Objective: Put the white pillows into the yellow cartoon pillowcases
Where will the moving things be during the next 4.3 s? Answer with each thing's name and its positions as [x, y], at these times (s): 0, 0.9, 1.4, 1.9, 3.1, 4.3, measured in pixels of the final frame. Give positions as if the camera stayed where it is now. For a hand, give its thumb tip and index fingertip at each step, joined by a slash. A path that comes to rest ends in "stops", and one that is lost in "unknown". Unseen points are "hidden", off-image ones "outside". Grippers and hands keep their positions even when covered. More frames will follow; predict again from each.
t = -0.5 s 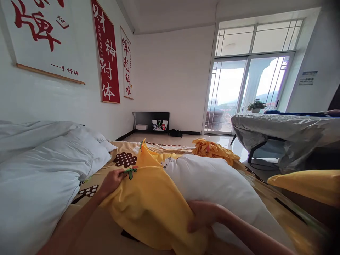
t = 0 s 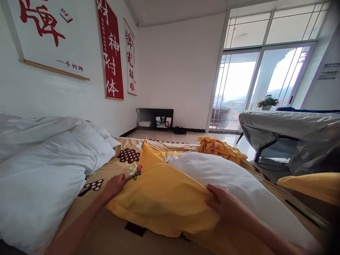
yellow cartoon pillowcase: [162, 197] [150, 199] [151, 177] hidden [160, 161] [187, 166]
white pillow: [228, 184] [228, 184] [206, 184] [219, 188] [252, 221] outside
left hand: [130, 177]/[126, 185] [124, 179]/[126, 179] [170, 156]/[169, 149] unknown
right hand: [210, 203]/[212, 205] [229, 199]/[225, 193] [207, 175]/[211, 172] [213, 201]/[211, 205] [197, 165]/[201, 171] [201, 133]/[204, 144]

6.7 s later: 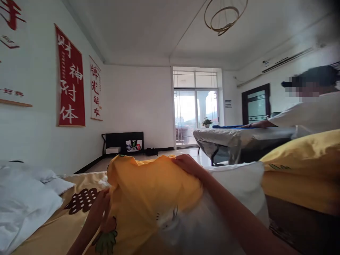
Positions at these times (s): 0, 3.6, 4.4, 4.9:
yellow cartoon pillowcase: [146, 195] [153, 220] [157, 212] [158, 205]
white pillow: [223, 205] [232, 211] [226, 206] [222, 200]
right hand: [172, 160]/[180, 169] [123, 181]/[134, 192] [120, 202]/[118, 197] [123, 195]/[119, 202]

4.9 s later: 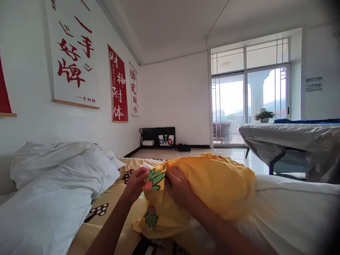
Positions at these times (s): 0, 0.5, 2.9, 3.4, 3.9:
yellow cartoon pillowcase: [197, 191] [195, 191] [152, 167] hidden hidden
white pillow: [284, 212] [289, 213] [266, 224] [208, 195] [201, 201]
right hand: [165, 176]/[162, 180] [161, 178]/[161, 179] [229, 137]/[233, 142] unknown

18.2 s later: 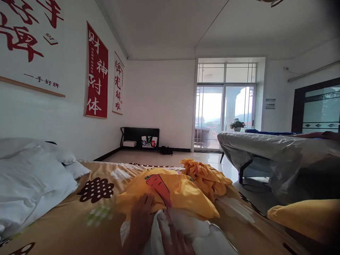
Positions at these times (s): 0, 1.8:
white pillow: [178, 230] [199, 207]
right hand: [170, 235]/[157, 216] [148, 220]/[144, 206]

